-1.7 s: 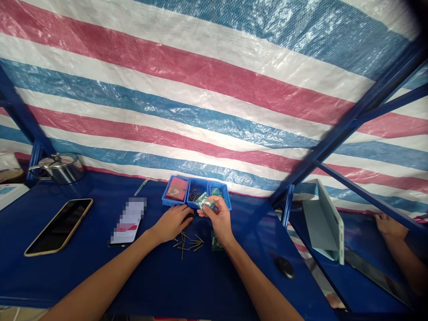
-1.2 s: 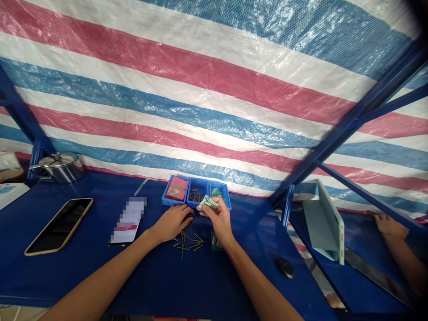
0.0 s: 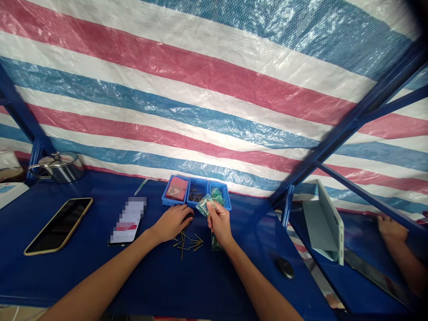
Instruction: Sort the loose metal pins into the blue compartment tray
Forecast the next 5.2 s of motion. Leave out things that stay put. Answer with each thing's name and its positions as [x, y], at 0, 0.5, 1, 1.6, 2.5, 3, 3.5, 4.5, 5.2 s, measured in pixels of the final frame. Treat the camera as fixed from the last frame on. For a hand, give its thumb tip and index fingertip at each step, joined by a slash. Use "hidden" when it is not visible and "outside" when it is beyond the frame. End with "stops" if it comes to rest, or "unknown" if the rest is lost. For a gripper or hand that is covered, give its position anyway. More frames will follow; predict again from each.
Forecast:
right hand: [209, 203]/[208, 214] [207, 204]/[202, 199] [206, 205]/[207, 200] [203, 208]/[205, 207] [205, 206]/[209, 206] stops

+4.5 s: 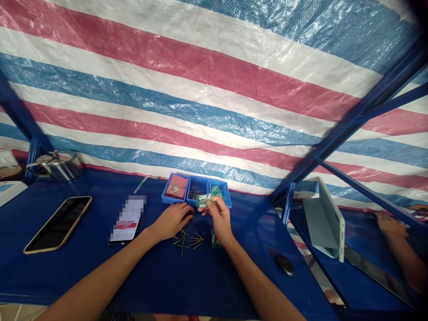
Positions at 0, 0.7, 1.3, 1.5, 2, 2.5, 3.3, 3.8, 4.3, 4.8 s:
small clear bag of green parts: [204, 201] [204, 206] [204, 202] [200, 203] [202, 203] [200, 209] [202, 202] [206, 204] [207, 203] [203, 207]
right hand: [209, 201]/[207, 204] [208, 201]/[207, 202] [206, 203]/[209, 202] [206, 202]/[209, 197] [203, 205]/[205, 203] [204, 205]/[213, 218] [205, 204]/[206, 202] stops

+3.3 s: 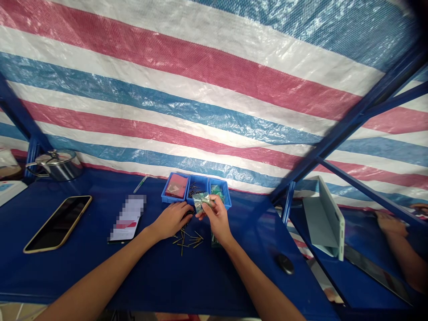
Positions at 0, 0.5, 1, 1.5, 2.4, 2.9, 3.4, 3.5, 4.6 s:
small clear bag of green parts: [202, 202] [206, 203] [207, 203] [203, 206] [202, 202] [199, 202] [202, 205] [204, 202] [221, 191]
right hand: [204, 203]/[206, 201] [208, 201]/[206, 203] [207, 202]/[206, 202] [206, 201]/[206, 201] [206, 202]/[207, 212] [208, 204]/[203, 199] [208, 201]/[208, 209] [210, 200]/[209, 203] [227, 194]/[228, 190]

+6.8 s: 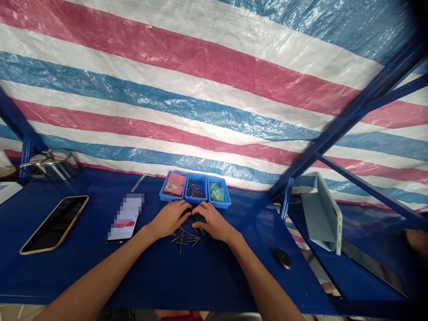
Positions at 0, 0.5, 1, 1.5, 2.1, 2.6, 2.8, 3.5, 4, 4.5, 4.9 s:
small clear bag of green parts: [200, 221] hidden hidden hidden [199, 224] [197, 230] [197, 229] [198, 217] [198, 205] [206, 199] [203, 201]
right hand: [192, 225]/[192, 216] [192, 215]/[191, 217] [197, 208]/[196, 212] [191, 213]/[197, 216] [195, 211]/[193, 211] [190, 222]/[193, 216] [191, 221]/[193, 218] [199, 208]/[195, 204] [207, 201]/[205, 201] [210, 206]/[205, 197] [204, 203]/[203, 202]

